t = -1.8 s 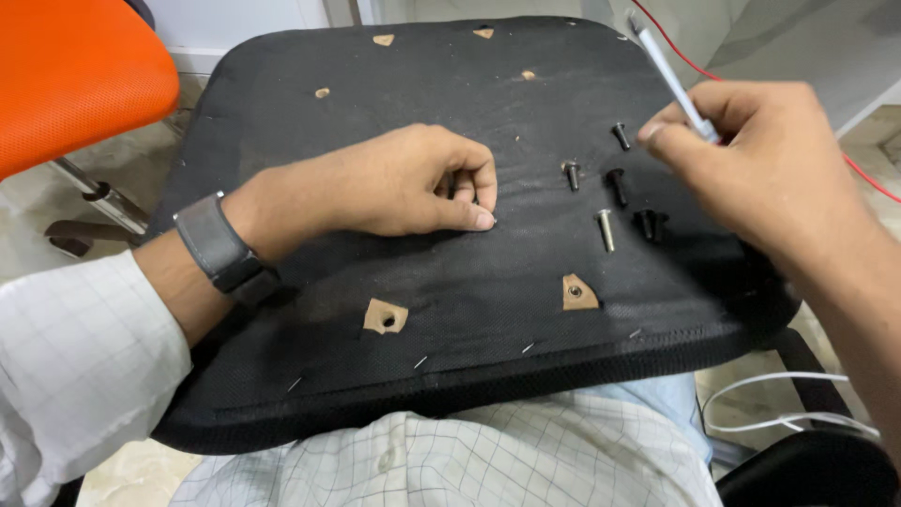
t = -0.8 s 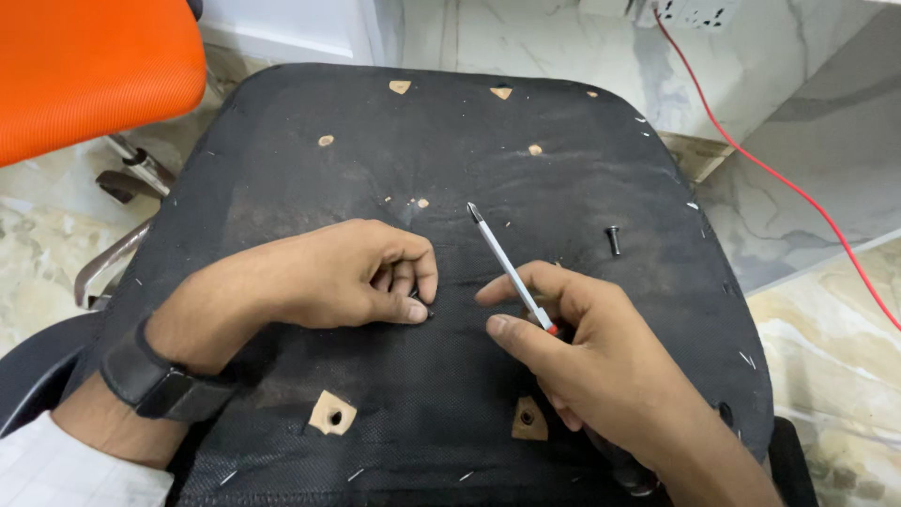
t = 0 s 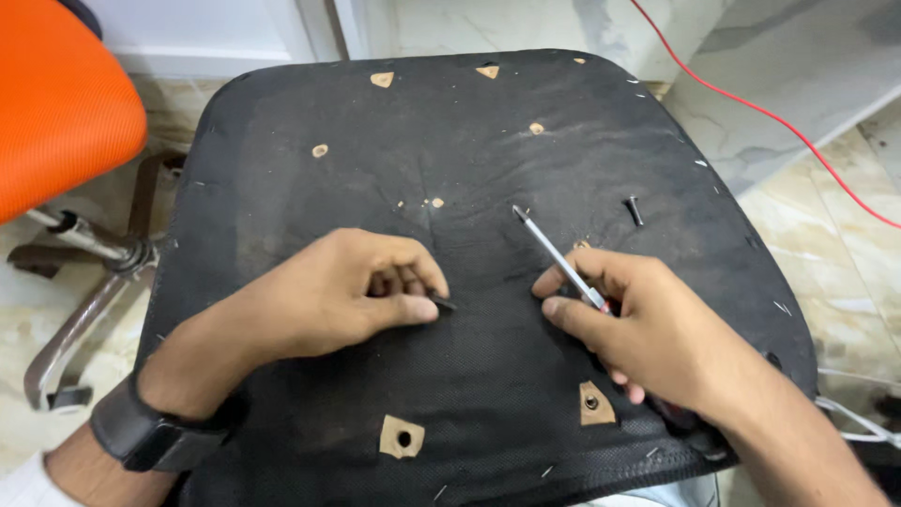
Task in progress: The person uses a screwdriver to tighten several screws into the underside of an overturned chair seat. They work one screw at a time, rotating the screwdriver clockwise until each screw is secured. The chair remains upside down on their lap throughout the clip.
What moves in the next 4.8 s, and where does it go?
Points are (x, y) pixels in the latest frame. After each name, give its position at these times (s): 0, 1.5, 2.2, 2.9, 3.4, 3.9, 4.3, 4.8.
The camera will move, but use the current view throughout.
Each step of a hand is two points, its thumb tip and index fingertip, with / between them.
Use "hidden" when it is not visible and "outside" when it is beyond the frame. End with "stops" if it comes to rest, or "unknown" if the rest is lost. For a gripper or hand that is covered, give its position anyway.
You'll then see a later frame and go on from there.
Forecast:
red and black screwdriver: (607, 310) (550, 244) (575, 179) (515, 262) (478, 250) (482, 253) (473, 254) (465, 251)
dark metal screw: (442, 303) (390, 371) (412, 375) (410, 380) (402, 362) (410, 368) (408, 390) (411, 372)
left hand: (431, 313)/(439, 301) (411, 401)/(395, 381) (428, 403)/(397, 391) (412, 411)/(400, 395) (413, 388)/(400, 374) (420, 400)/(417, 367) (403, 417)/(417, 394) (413, 399)/(414, 374)
right hand: (542, 308)/(540, 306) (598, 260)/(609, 235) (549, 245)/(545, 286) (471, 317)/(441, 333) (421, 316)/(411, 336) (440, 315)/(426, 334) (432, 331)/(414, 331) (420, 338)/(419, 331)

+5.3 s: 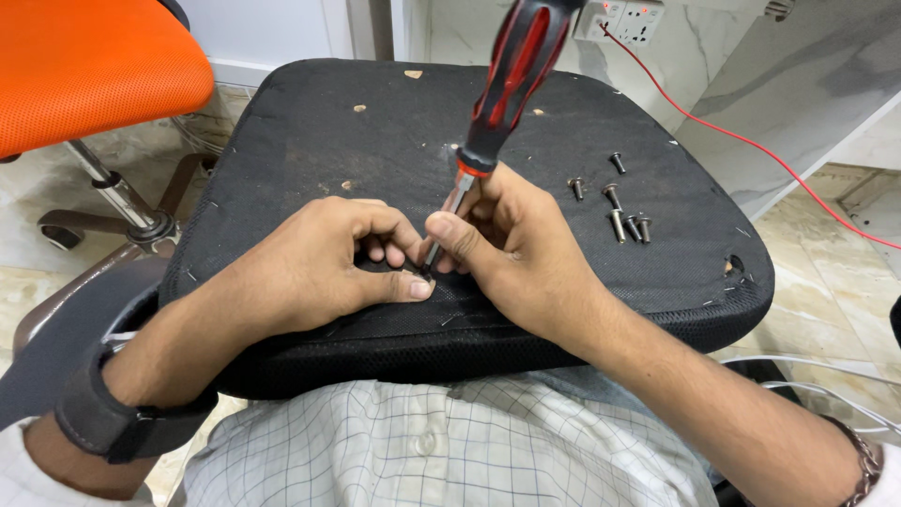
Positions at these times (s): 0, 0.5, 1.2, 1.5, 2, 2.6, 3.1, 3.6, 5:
red and black screwdriver: (480, 151) (465, 142) (463, 141) (467, 142) (471, 145) (496, 150) (507, 134) (467, 156) (467, 154)
left hand: (430, 297)/(422, 269) (427, 296)/(407, 272) (432, 295)/(412, 273) (427, 296)/(415, 273) (435, 298)/(405, 279) (434, 296)/(409, 286) (432, 292)/(397, 277) (426, 292)/(411, 279) (423, 297)/(424, 282)
right hand: (436, 221)/(438, 209) (431, 207)/(427, 213) (427, 221)/(426, 220) (431, 220)/(430, 219) (435, 220)/(434, 226) (448, 201)/(431, 225) (461, 184)/(448, 204) (435, 215)/(428, 220) (424, 232)/(424, 235)

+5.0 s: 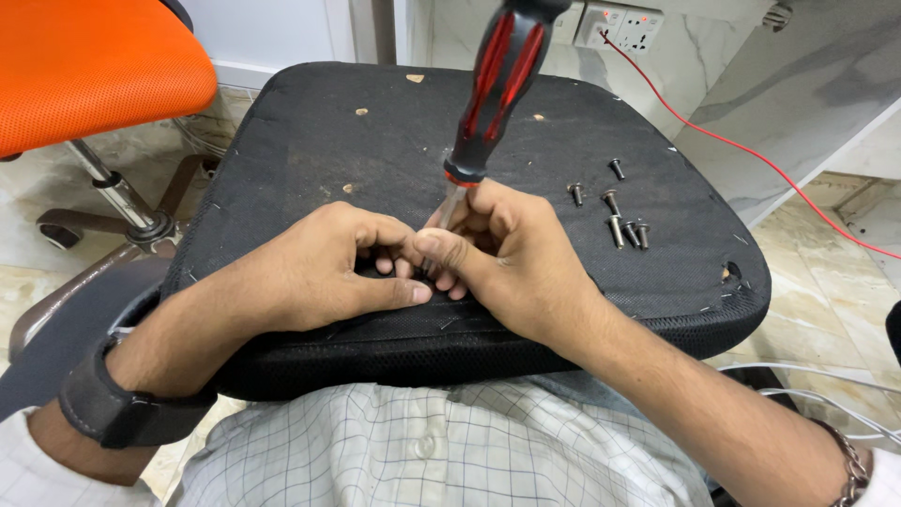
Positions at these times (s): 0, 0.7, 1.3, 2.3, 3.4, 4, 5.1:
red and black screwdriver: (469, 158) (452, 153) (443, 160) (454, 161) (465, 162) (458, 165) (451, 159)
right hand: (426, 235)/(425, 238) (431, 229)/(412, 229) (416, 234)/(426, 243) (422, 230)/(412, 241) (429, 227)/(422, 237) (428, 230)/(397, 232) (424, 240)/(409, 236)

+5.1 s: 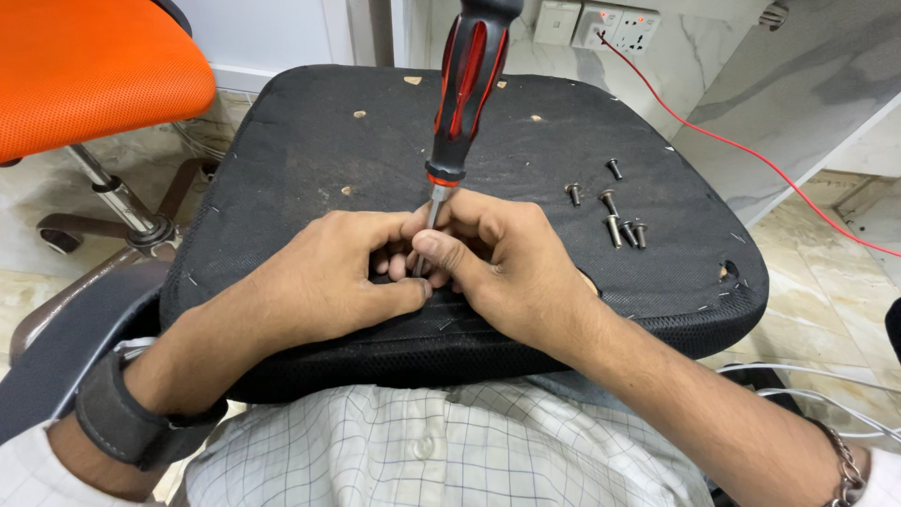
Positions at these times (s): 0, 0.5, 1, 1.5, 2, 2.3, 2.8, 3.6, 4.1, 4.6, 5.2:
red and black screwdriver: (448, 161) (446, 160) (446, 160) (443, 164) (453, 168) (454, 167) (451, 163) (468, 173) (461, 177) (458, 167) (375, 145)
left hand: (415, 291)/(424, 273) (416, 292)/(425, 266) (420, 290)/(426, 269) (428, 290)/(419, 275) (431, 291)/(403, 279) (434, 291)/(434, 271) (437, 290)/(424, 274) (440, 296)/(387, 285) (439, 297)/(394, 283) (443, 295)/(387, 283) (440, 292)/(395, 279)
right hand: (422, 241)/(407, 238) (419, 245)/(407, 233) (422, 239)/(407, 234) (421, 240)/(418, 248) (423, 239)/(416, 237) (424, 236)/(406, 237) (427, 231)/(406, 240) (422, 243)/(421, 250) (419, 249)/(422, 257) (425, 235)/(412, 250) (411, 247)/(403, 214)

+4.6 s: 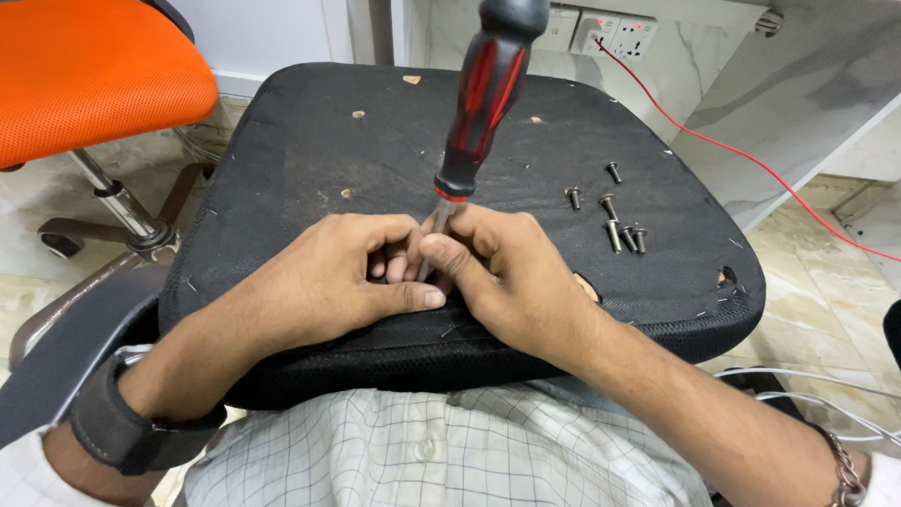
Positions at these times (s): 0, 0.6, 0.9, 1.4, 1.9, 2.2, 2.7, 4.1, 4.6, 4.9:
red and black screwdriver: (458, 175) (374, 153) (449, 172) (470, 174) (460, 178) (451, 160) (491, 178) (467, 187) (456, 178) (460, 180)
left hand: (443, 301)/(386, 290) (440, 299)/(394, 286) (439, 305)/(404, 295) (433, 303)/(418, 285) (444, 302)/(388, 294) (441, 301)/(394, 285) (417, 311)/(415, 287) (396, 309)/(408, 288) (415, 305)/(409, 293) (412, 300)/(411, 286)
right hand: (424, 243)/(412, 257) (410, 254)/(403, 221) (426, 240)/(412, 225) (436, 223)/(415, 235) (432, 234)/(399, 216) (425, 237)/(396, 208) (442, 225)/(427, 235) (429, 241)/(419, 239) (428, 238)/(418, 241) (429, 238)/(422, 235)

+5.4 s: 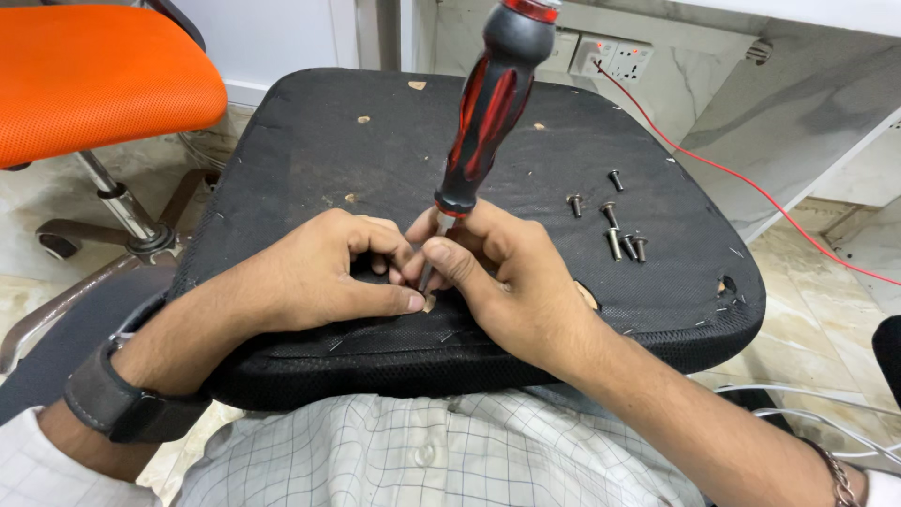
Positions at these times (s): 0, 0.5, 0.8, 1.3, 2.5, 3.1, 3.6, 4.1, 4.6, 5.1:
red and black screwdriver: (458, 193) (463, 179) (457, 184) (441, 209) (462, 176) (469, 179) (474, 181) (462, 187) (457, 180) (468, 182)
left hand: (416, 310)/(405, 297) (417, 310)/(403, 298) (418, 308)/(405, 296) (418, 308)/(394, 292) (417, 308)/(386, 294) (413, 307)/(389, 297) (406, 304)/(395, 292) (395, 299)/(401, 286) (417, 309)/(406, 293) (421, 305)/(404, 292)
right hand: (432, 249)/(416, 244) (431, 244)/(416, 243) (428, 246)/(416, 253) (414, 265)/(402, 259) (433, 239)/(409, 242) (426, 236)/(406, 251) (419, 248)/(421, 251) (422, 249)/(416, 262) (421, 250)/(406, 258) (430, 243)/(401, 256)

